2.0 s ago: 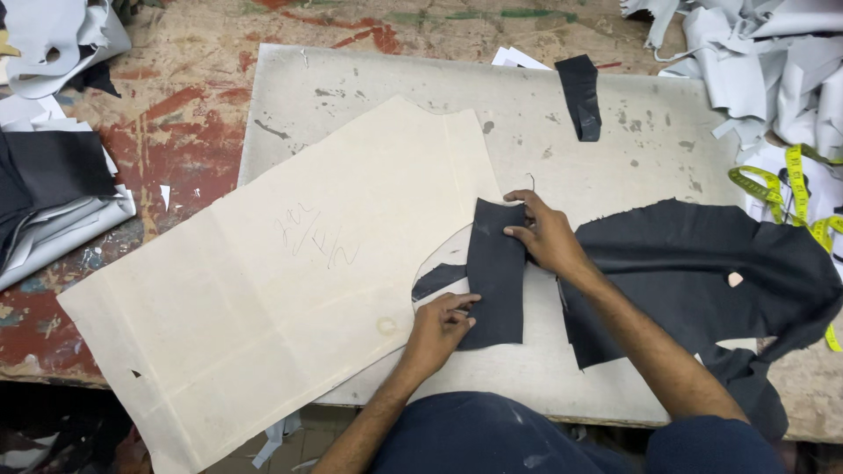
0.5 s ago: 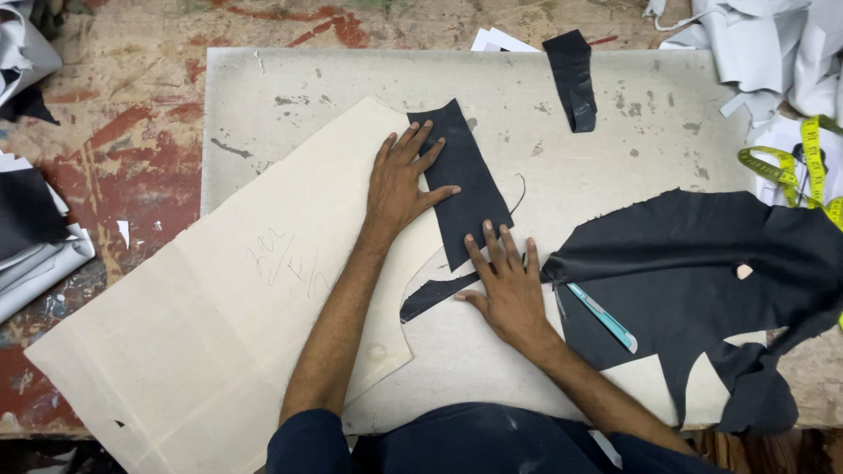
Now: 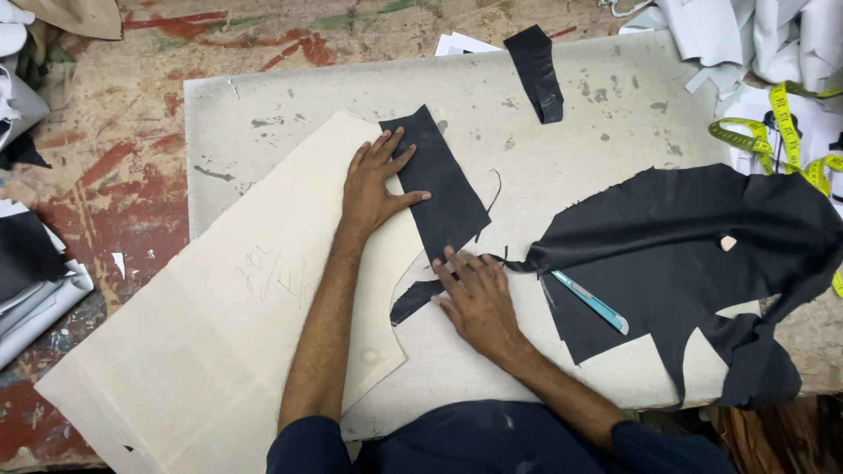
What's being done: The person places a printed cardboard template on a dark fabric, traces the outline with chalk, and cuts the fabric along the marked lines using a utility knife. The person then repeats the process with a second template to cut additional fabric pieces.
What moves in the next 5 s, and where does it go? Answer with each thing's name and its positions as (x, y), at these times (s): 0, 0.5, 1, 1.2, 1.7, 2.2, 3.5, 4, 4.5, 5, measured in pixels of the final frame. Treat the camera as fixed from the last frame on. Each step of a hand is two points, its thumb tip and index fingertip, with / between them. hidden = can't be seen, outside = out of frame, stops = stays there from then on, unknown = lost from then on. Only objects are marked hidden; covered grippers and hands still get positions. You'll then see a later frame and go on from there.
turquoise utility knife: (590, 302) (590, 302) (590, 302) (590, 302) (590, 302) (590, 302) (590, 302) (566, 285) (539, 274) (464, 243)
left hand: (431, 204)/(415, 149) (426, 211)/(419, 150) (428, 209)/(420, 151) (432, 199)/(420, 153) (425, 183)/(414, 143) (431, 190)/(411, 148) (433, 212)/(410, 140) (427, 279)/(420, 235) stops
right hand: (428, 310)/(434, 259) (441, 291)/(448, 252) (476, 225)/(485, 224) (476, 227)/(482, 220) (477, 226)/(472, 212) (471, 238)/(466, 224) (502, 256)/(498, 236) (554, 291)/(564, 273) (529, 280)/(515, 270) (446, 256)/(433, 258)

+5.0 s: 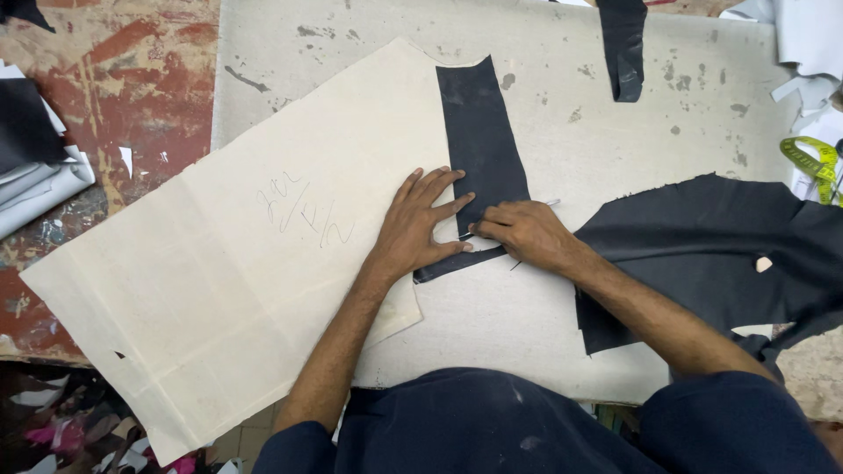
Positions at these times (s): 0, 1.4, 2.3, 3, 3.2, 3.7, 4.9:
small black leather panel: (483, 145) (484, 161) (480, 143) (482, 147) (492, 157) (496, 155) (561, 42)
cream cardboard template: (257, 240) (257, 240) (257, 240) (257, 240) (257, 240) (257, 240) (292, 240)
turquoise utility knife: (514, 220) (529, 274) (532, 200) (648, 165) (655, 178) stops
left hand: (471, 257)/(472, 201) (465, 227)/(475, 203) (474, 232)/(484, 198) (478, 223)/(480, 179) (487, 192)/(476, 143) (488, 186)/(475, 137) (186, 376)/(179, 366)
right hand: (493, 229)/(479, 229) (514, 262)/(500, 246) (517, 216)/(497, 213) (619, 165)/(597, 150) (569, 190)/(560, 159) (522, 219)/(517, 192) (612, 23)/(627, 8)

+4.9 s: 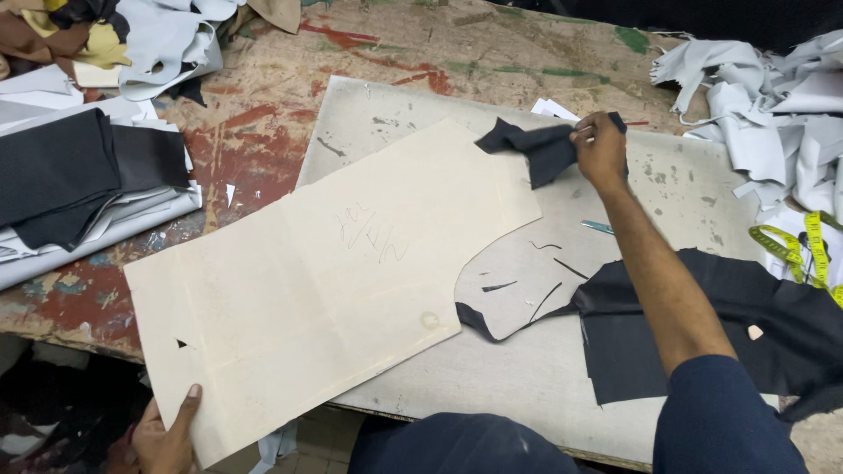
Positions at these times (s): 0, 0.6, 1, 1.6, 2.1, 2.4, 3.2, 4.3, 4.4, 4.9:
cream cardboard template: (323, 276) (253, 186) (276, 100) (399, 174) stops
large black leather hide: (705, 323) (705, 323) (705, 323) (674, 327) (688, 330) (684, 321) (667, 384) (487, 295) (484, 289) (482, 310)
left hand: (196, 391)/(189, 385) (130, 300)/(109, 291) (298, 228)/(241, 228) (569, 336)/(550, 296) (572, 327)/(544, 288) (567, 335)/(546, 313) (528, 334)/(525, 327) (340, 304)/(330, 302) (336, 308)/(316, 300) (560, 336)/(538, 296)
right hand: (573, 139)/(581, 131) (519, 242)/(522, 225) (515, 332)/(510, 306) (745, 418)/(808, 429) (714, 334)/(721, 318) (816, 372)/(818, 364) outside (670, 400)/(658, 368) (669, 401)/(665, 369) (627, 371)/(642, 371)

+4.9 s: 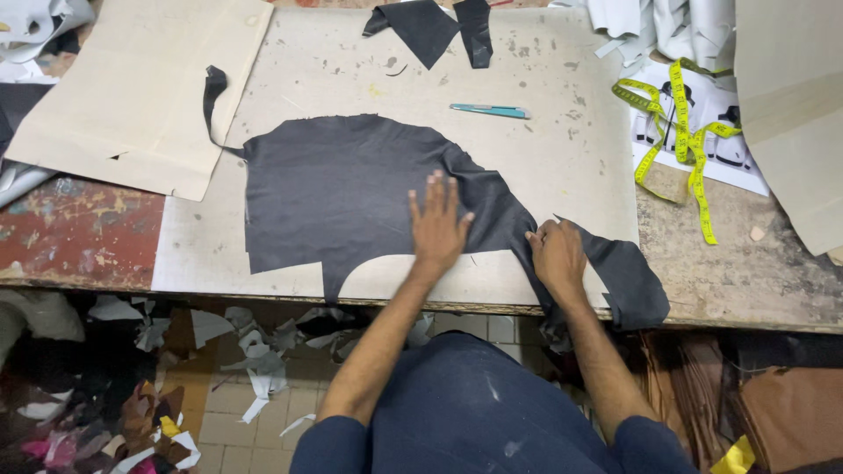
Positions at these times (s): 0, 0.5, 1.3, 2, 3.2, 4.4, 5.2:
small black leather panel: (419, 26) (419, 26) (419, 26) (419, 26) (419, 26) (313, 155) (323, 148)
large black leather hide: (371, 191) (368, 192) (394, 190) (379, 189) stops
left hand: (468, 213)/(444, 179) (429, 200)/(406, 173) (487, 218)/(471, 183) (268, 210)/(263, 216) (305, 211)/(269, 191) (270, 177)/(245, 168) (283, 173)/(286, 159)
right hand: (529, 233)/(544, 230) (495, 241)/(483, 215) (503, 260)/(504, 226) (467, 221)/(487, 185) (446, 230)/(452, 189) (376, 190)/(345, 167) (355, 213)/(363, 167)

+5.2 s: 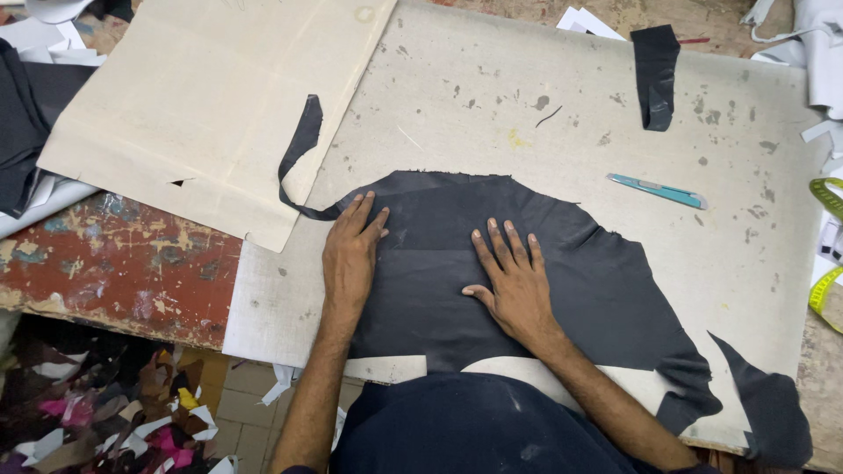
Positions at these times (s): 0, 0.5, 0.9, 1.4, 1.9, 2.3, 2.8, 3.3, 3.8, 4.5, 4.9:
turquoise utility knife: (657, 191) (657, 191) (657, 191) (657, 191) (657, 191) (657, 191) (657, 191) (657, 191) (657, 191) (545, 225) (533, 212)
left hand: (380, 229)/(384, 212) (365, 212)/(373, 197) (420, 230)/(423, 203) (448, 237)/(428, 200) (450, 240)/(439, 203) (445, 242)/(433, 205) (448, 238)/(436, 201) (447, 232)/(437, 196) (505, 230)/(500, 188) (511, 237)/(504, 184) (514, 241)/(503, 182)
right hand: (460, 291)/(475, 235) (455, 290)/(471, 235) (455, 286)/(470, 234) (451, 290)/(464, 236) (463, 294)/(483, 239) (481, 282)/(490, 237) (499, 294)/(511, 240) (506, 280)/(513, 241) (584, 225)/(578, 201) (530, 212)/(530, 187) (516, 201)/(515, 179)

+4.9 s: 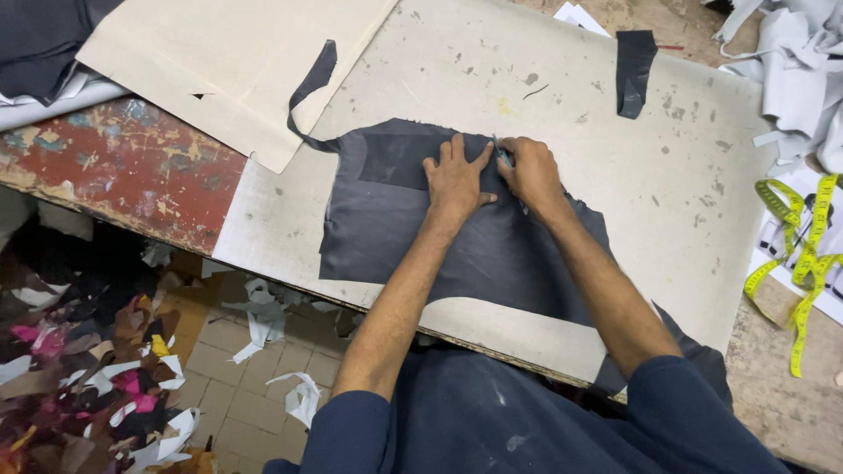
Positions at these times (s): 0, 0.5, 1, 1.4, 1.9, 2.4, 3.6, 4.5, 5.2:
turquoise utility knife: (511, 171) (510, 238) (544, 166) (518, 120) (397, 123) (427, 124) (508, 204) (414, 175) (439, 175)
left hand: (493, 203)/(489, 147) (493, 201)/(490, 144) (487, 196)/(483, 139) (450, 169)/(421, 134) (435, 176)/(383, 138) (437, 173)/(379, 135) (388, 146)/(387, 120) (383, 146)/(381, 121) (377, 164)/(398, 135)
right hand: (498, 163)/(500, 143) (503, 232)/(504, 212) (531, 172)/(518, 161) (509, 119)/(500, 106) (391, 129)/(382, 118) (419, 133)/(409, 122) (512, 209)/(501, 195) (408, 185)/(389, 168) (423, 183)/(413, 172)

